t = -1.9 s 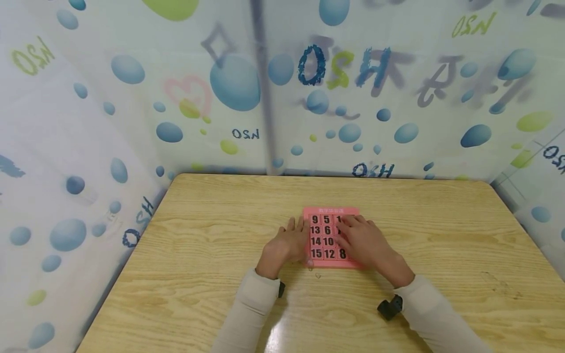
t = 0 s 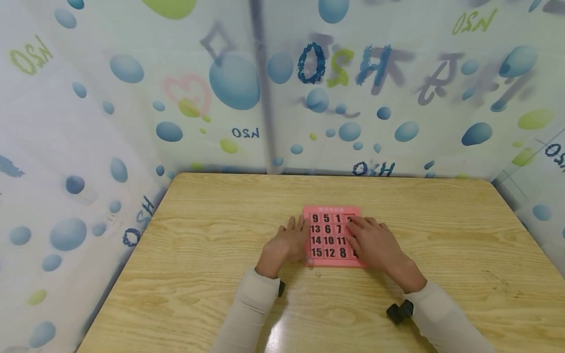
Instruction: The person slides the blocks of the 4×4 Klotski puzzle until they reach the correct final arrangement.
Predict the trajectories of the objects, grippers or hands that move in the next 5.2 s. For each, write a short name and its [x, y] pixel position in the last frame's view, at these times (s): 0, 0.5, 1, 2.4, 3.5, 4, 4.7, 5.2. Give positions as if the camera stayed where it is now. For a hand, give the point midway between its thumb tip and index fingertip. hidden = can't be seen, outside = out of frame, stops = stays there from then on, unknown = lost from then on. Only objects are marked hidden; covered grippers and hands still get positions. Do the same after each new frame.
pink number 4 tile: [355, 253] [355, 253] hidden hidden [356, 252] [354, 241] stops
right hand: [343, 231] [343, 230] [348, 246] [346, 240] [348, 263] [346, 254] [340, 261] [339, 265]

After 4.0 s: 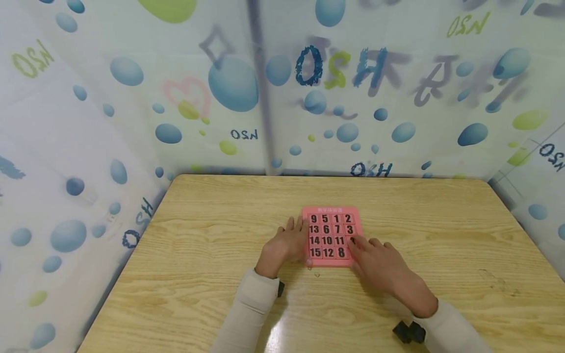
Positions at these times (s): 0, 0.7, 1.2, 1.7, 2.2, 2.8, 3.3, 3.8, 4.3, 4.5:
pink number 8 tile: [341, 253] [341, 252] [343, 252] [350, 252] [353, 252] hidden hidden hidden hidden hidden
pink number 12 tile: [328, 253] [328, 253] [328, 253] [328, 253] [328, 253] [328, 252] [330, 252] [336, 253] [341, 253] hidden
right hand: [345, 254] [338, 260] [337, 265] [344, 265] [348, 265] [329, 264] [329, 265] [335, 266] [338, 264] [330, 263]

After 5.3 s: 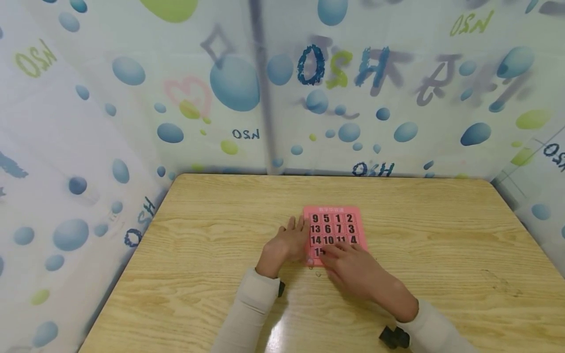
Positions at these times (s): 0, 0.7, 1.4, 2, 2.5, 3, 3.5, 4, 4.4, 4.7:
pink number 14 tile: [316, 240] [316, 240] [316, 240] [315, 241] [315, 247] [316, 251] stops
right hand: [319, 265] [328, 265] [317, 257] [310, 253] [311, 259] [312, 264] [312, 261] [308, 246] stops

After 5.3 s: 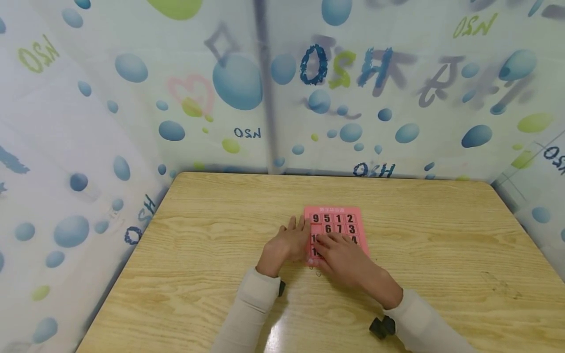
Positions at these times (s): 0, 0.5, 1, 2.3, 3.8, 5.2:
pink number 5 tile: [327, 219] [327, 219] [327, 219] [327, 219] [326, 218] [315, 218]
right hand: [307, 254] [308, 245] [310, 231] unknown

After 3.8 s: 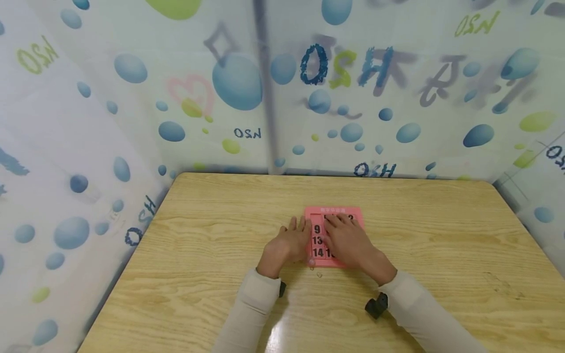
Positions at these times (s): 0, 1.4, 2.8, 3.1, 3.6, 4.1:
right hand: [318, 230] [312, 227] [328, 230] [323, 229] [325, 228] [342, 228]

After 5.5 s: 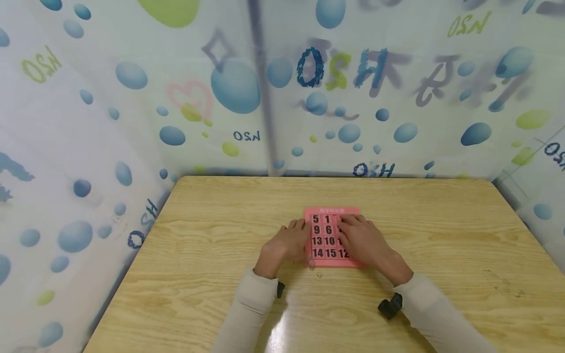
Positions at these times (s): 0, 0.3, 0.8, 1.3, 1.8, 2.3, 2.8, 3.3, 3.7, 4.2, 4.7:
pink number 3 tile: hidden hidden hidden [352, 230] [351, 224] [351, 220] stops
right hand: [333, 229] [329, 229] [333, 229] [347, 241] [346, 238] [345, 232] [345, 232] [348, 241] [349, 252] [349, 250] [347, 245]

